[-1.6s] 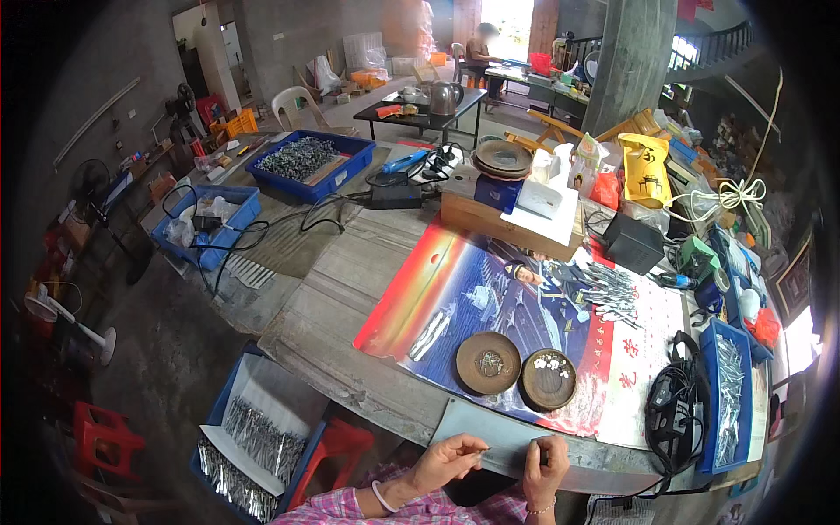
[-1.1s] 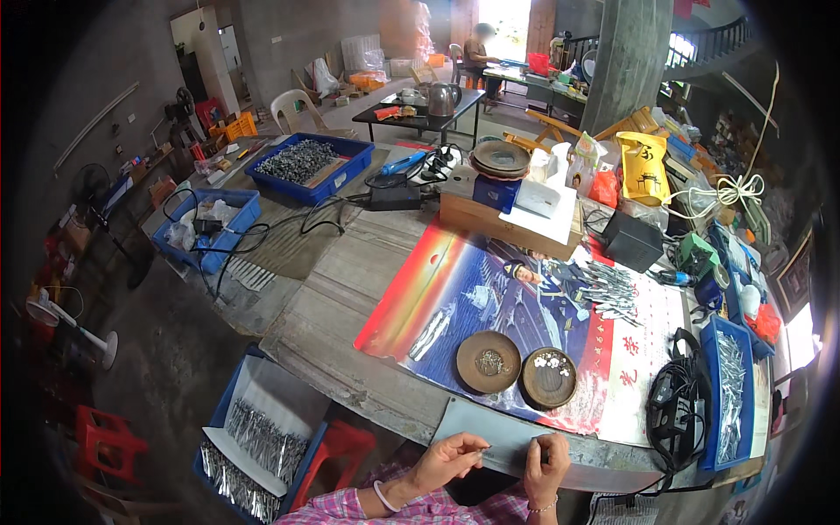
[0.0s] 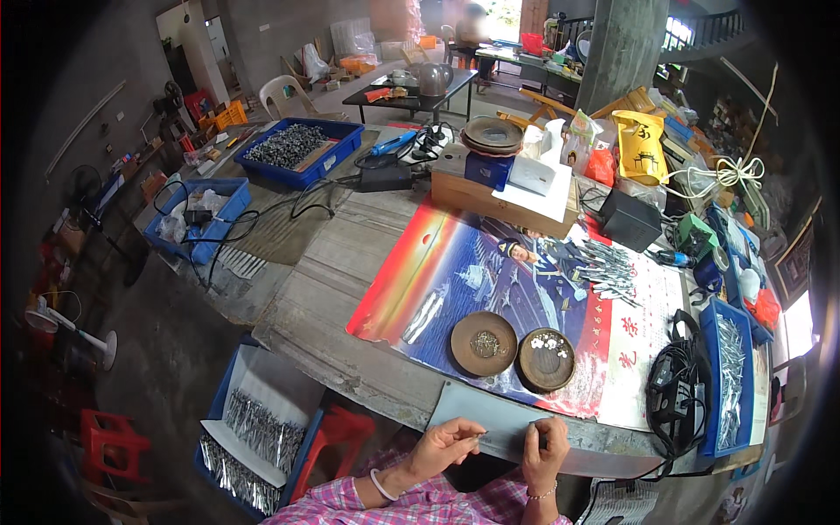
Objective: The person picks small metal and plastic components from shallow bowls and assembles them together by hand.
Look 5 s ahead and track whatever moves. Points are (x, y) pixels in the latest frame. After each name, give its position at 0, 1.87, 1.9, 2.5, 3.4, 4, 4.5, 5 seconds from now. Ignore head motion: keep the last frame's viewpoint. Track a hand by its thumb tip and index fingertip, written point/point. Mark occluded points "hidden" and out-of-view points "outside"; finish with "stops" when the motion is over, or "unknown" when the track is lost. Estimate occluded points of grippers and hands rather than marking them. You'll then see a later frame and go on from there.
small metal component: (482, 434) (476, 438) (475, 438) (455, 439) (445, 426) (444, 427) (441, 426) (450, 432)
right hand: (535, 427)/(538, 432) (532, 430)/(535, 431) (533, 429)/(536, 430) (556, 401)/(560, 396) (545, 358)/(540, 340) (545, 362)/(542, 344) (540, 358)/(539, 348) (567, 394)/(569, 383)

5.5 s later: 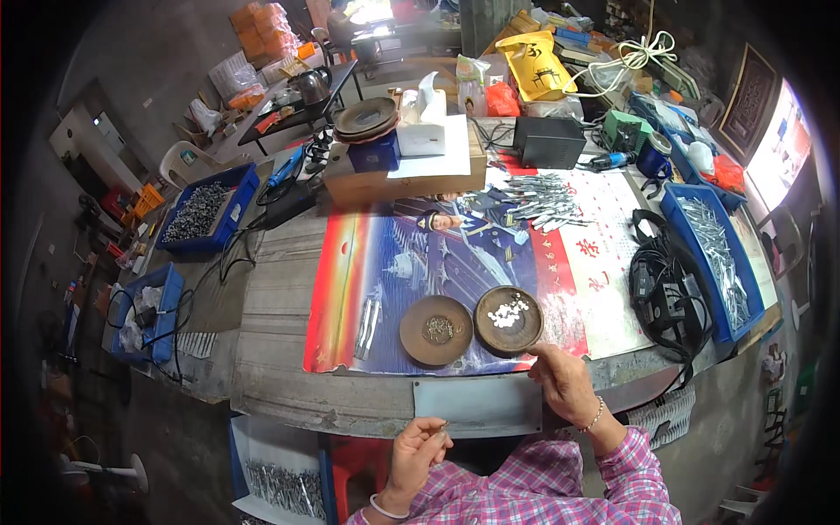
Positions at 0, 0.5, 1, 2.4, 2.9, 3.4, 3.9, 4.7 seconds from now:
right hand: (542, 365)/(533, 353) (547, 348)/(543, 337) (511, 326)/(511, 323) (524, 339)/(527, 335) (527, 333)/(526, 329) (526, 331)/(526, 328) (571, 342)/(571, 327) unknown

